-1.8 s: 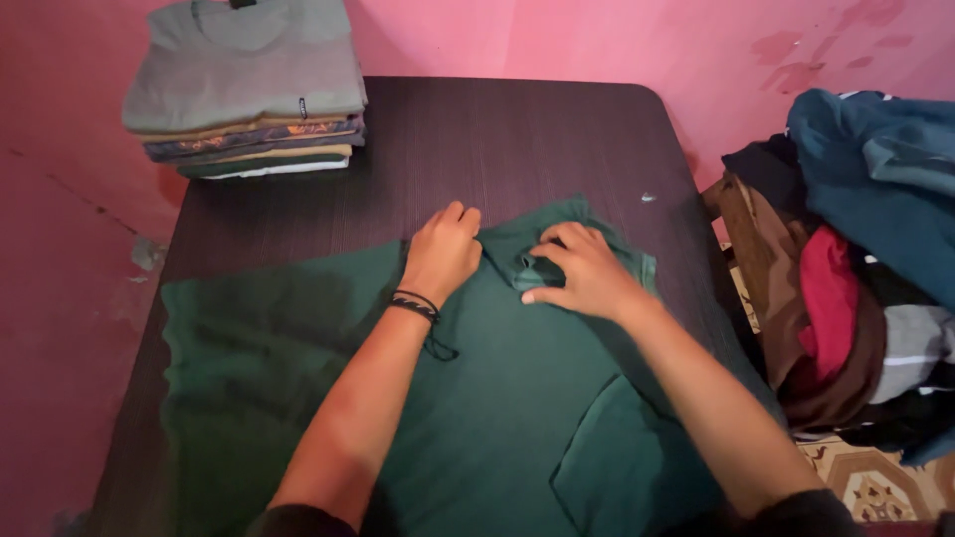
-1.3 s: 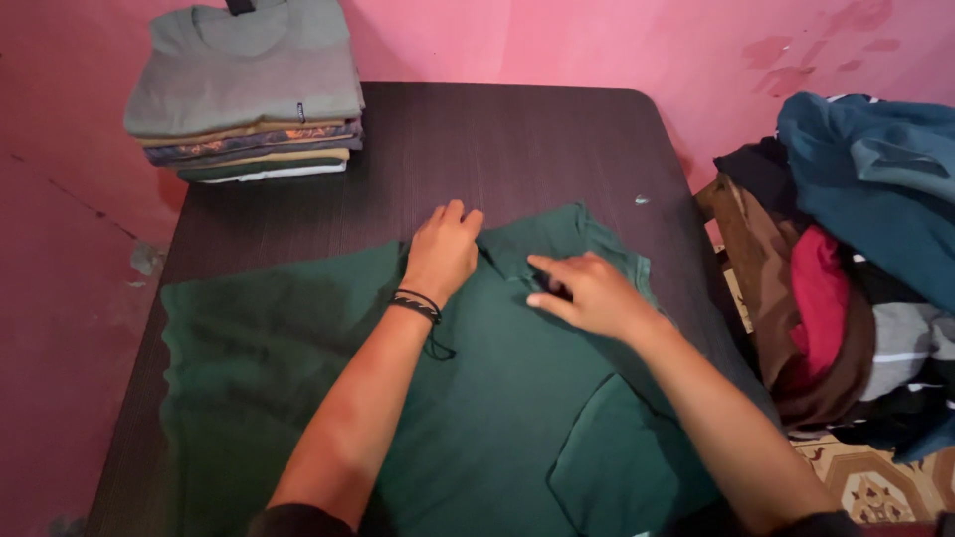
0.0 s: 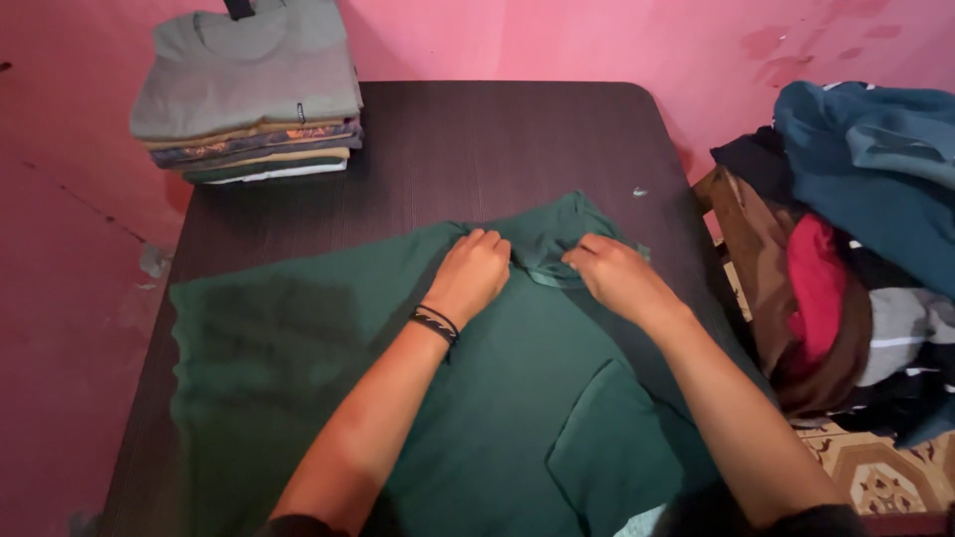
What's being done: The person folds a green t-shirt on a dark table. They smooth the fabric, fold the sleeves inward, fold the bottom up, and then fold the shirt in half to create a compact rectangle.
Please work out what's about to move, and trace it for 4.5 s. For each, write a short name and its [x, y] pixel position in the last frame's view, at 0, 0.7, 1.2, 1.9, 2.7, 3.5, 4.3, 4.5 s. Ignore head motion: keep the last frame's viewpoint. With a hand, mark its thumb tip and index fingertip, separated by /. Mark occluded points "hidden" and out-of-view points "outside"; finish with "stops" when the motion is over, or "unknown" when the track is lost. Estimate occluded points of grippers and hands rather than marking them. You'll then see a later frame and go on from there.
green t-shirt: [455, 388] [455, 391] [462, 390] [447, 378] [434, 339] [447, 334] [422, 323] [421, 298]
left hand: [503, 262]/[497, 261] [505, 258]/[508, 234] [499, 310]/[490, 252] [312, 289]/[284, 258] [350, 315]/[333, 266] outside/[276, 525] [164, 424]/[179, 408] [190, 357]/[193, 338]
right hand: [572, 269]/[576, 268] [555, 252]/[553, 241] [549, 315]/[544, 271] [570, 305]/[563, 266] [547, 304]/[537, 259] [672, 418]/[659, 396] [667, 313]/[662, 302] [620, 278]/[616, 269]

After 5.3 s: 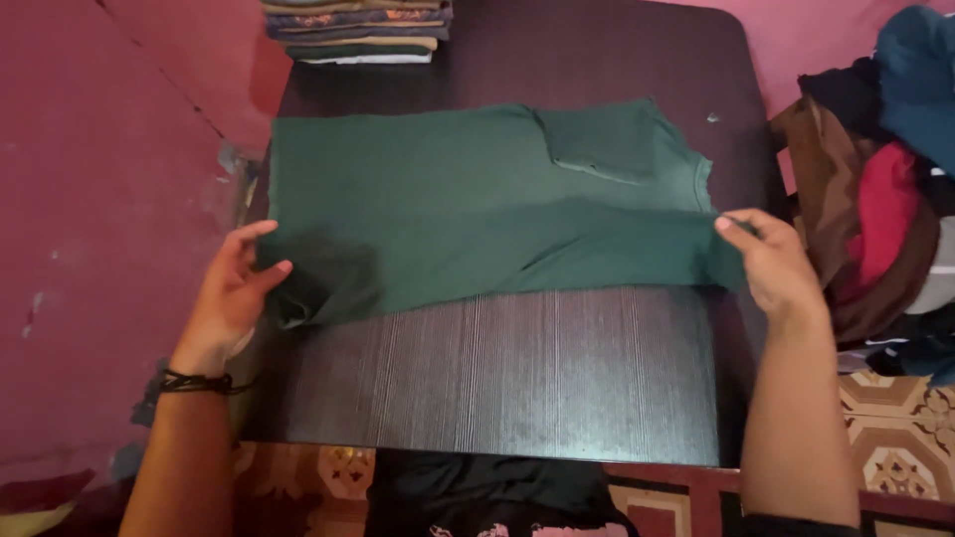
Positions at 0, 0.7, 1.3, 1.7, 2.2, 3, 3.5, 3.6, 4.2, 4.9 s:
green t-shirt: [492, 206] [491, 211] [491, 210] [492, 208] [493, 205] [491, 212] [495, 243] [505, 245] [501, 244] [497, 272]
left hand: [286, 265]/[274, 229] [288, 270]/[277, 238] [301, 248]/[298, 234] [295, 231]/[279, 213] [311, 283]/[277, 235] [350, 261]/[338, 220] [398, 346]/[383, 284] [395, 297]/[376, 232] [313, 172]/[313, 159] [276, 280]/[287, 269]
right hand: [720, 221]/[718, 220] [720, 229]/[717, 223] [620, 243]/[626, 231] [635, 228]/[636, 227] [626, 239]/[632, 216] [576, 253]/[575, 223] [568, 337]/[559, 270] [592, 253]/[586, 215] [643, 157]/[641, 135] [695, 227]/[684, 216]

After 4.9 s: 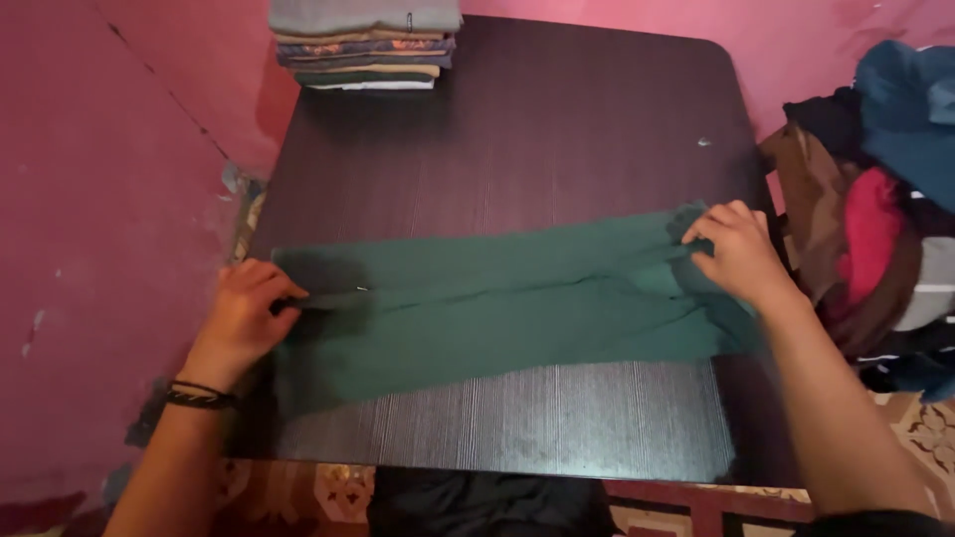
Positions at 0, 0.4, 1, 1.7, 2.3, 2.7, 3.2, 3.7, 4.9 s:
green t-shirt: [507, 301] [504, 302] [509, 300] [506, 267] [563, 221] [562, 215] [567, 211] [566, 211] [560, 226]
left hand: [290, 309]/[300, 298] [344, 305]/[347, 277] [459, 347]/[460, 291] [472, 356]/[482, 311] [590, 341]/[596, 294] [491, 329]/[498, 310] [503, 383]/[505, 364] [494, 381]/[503, 381] [442, 362]/[452, 365]
right hand: [700, 257]/[689, 246] [641, 267]/[644, 245] [556, 297]/[553, 255] [541, 241]/[553, 216] [586, 161]/[574, 128] [560, 386]/[562, 351] [561, 395]/[561, 385] [555, 396]/[556, 390] [592, 408]/[581, 397]

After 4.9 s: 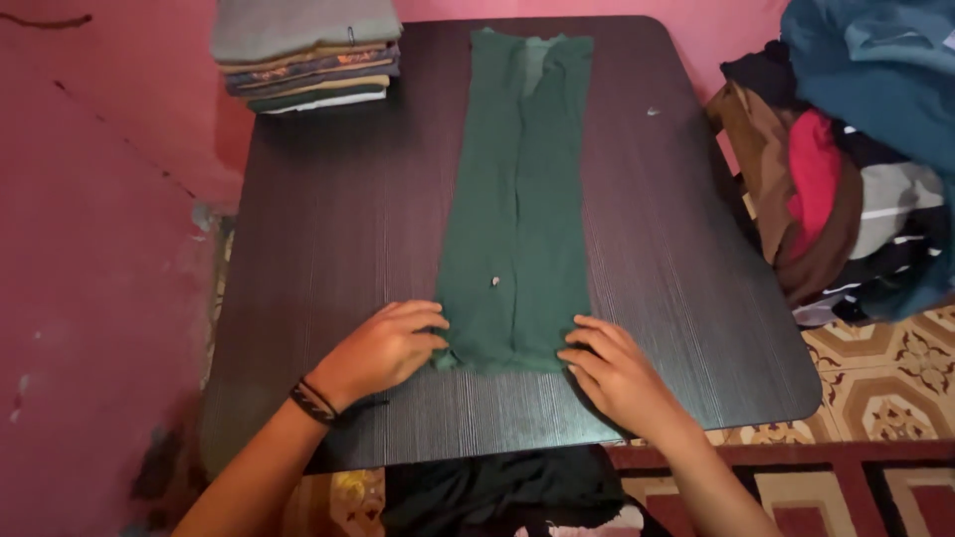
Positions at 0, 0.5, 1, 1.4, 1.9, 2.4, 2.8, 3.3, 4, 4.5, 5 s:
green t-shirt: [518, 201] [515, 241] [513, 219] [509, 205] [508, 210] [508, 215] [509, 216] [505, 215] [503, 220] [504, 216] [508, 226]
left hand: [427, 349]/[437, 350] [477, 366]/[477, 365] [461, 223]/[450, 222] [443, 199]/[423, 186] [481, 237]/[474, 198] [506, 304]/[492, 245] [482, 330]/[468, 257] [451, 327]/[438, 335] [507, 276]/[483, 228] [494, 342]/[486, 299] [466, 337]/[448, 341]
right hand: [575, 368]/[563, 360] [594, 345]/[587, 348] [569, 218]/[576, 187] [565, 195]/[584, 156] [521, 297]/[521, 256] [528, 272]/[529, 238] [544, 277]/[554, 242] [567, 304]/[585, 325] [519, 252]/[520, 221] [564, 325]/[565, 294] [600, 323]/[590, 319]

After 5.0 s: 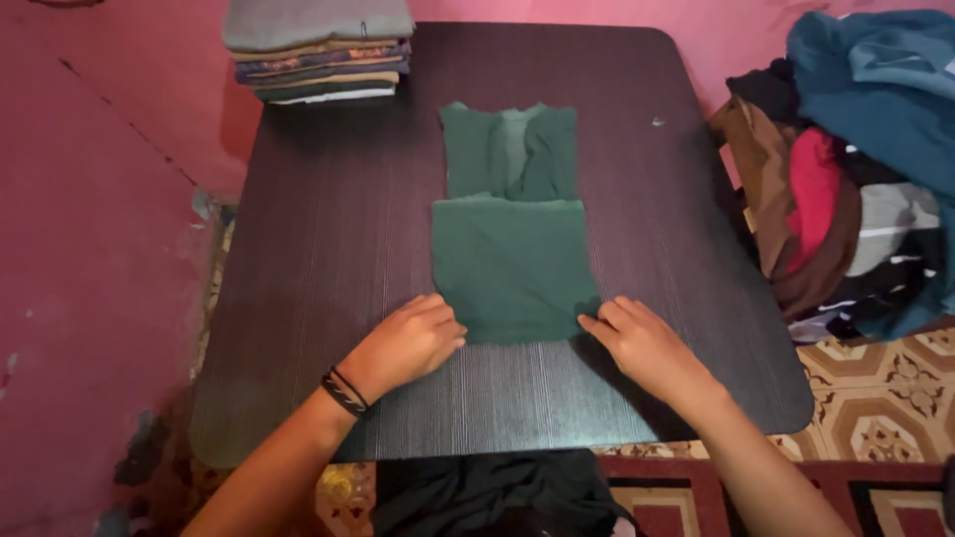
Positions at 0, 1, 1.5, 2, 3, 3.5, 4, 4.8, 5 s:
green t-shirt: [512, 231] [509, 235] [513, 293] [525, 262] [522, 264] [522, 269] stops
left hand: [465, 340]/[447, 343] [496, 348]/[487, 281] [465, 412]/[455, 406] [487, 209]/[463, 194] [498, 281]/[483, 243] [475, 299]/[449, 297] [463, 300]/[446, 283] [459, 308]/[447, 300] [461, 316]/[444, 301]
right hand: [599, 332]/[589, 327] [554, 304]/[547, 291] [583, 401]/[581, 391] [567, 227]/[595, 182] [541, 279]/[551, 241] [569, 280]/[591, 283] [576, 277]/[592, 279] [595, 301]/[602, 303] [593, 310]/[599, 292]

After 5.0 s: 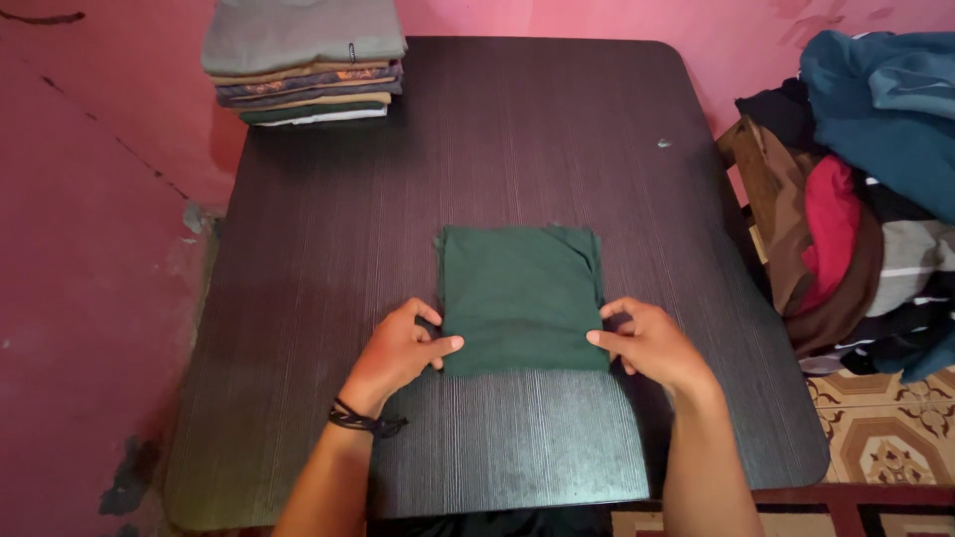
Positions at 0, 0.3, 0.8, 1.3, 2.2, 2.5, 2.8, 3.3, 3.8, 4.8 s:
left hand: [457, 344]/[440, 327] [459, 254]/[433, 259] [448, 231]/[439, 231] [447, 231]/[437, 234] [461, 246]/[440, 222] [505, 279]/[492, 235] [517, 316]/[485, 239] [528, 326]/[492, 238] [509, 357]/[468, 257] [335, 233]/[351, 238]
right hand: [596, 339]/[602, 318] [589, 233]/[609, 232] [599, 221]/[599, 223] [590, 211]/[593, 227] [597, 261]/[607, 251] [552, 245]/[550, 222] [543, 254]/[562, 219] [559, 261]/[583, 231] [560, 291]/[588, 256] [461, 318]/[460, 315]

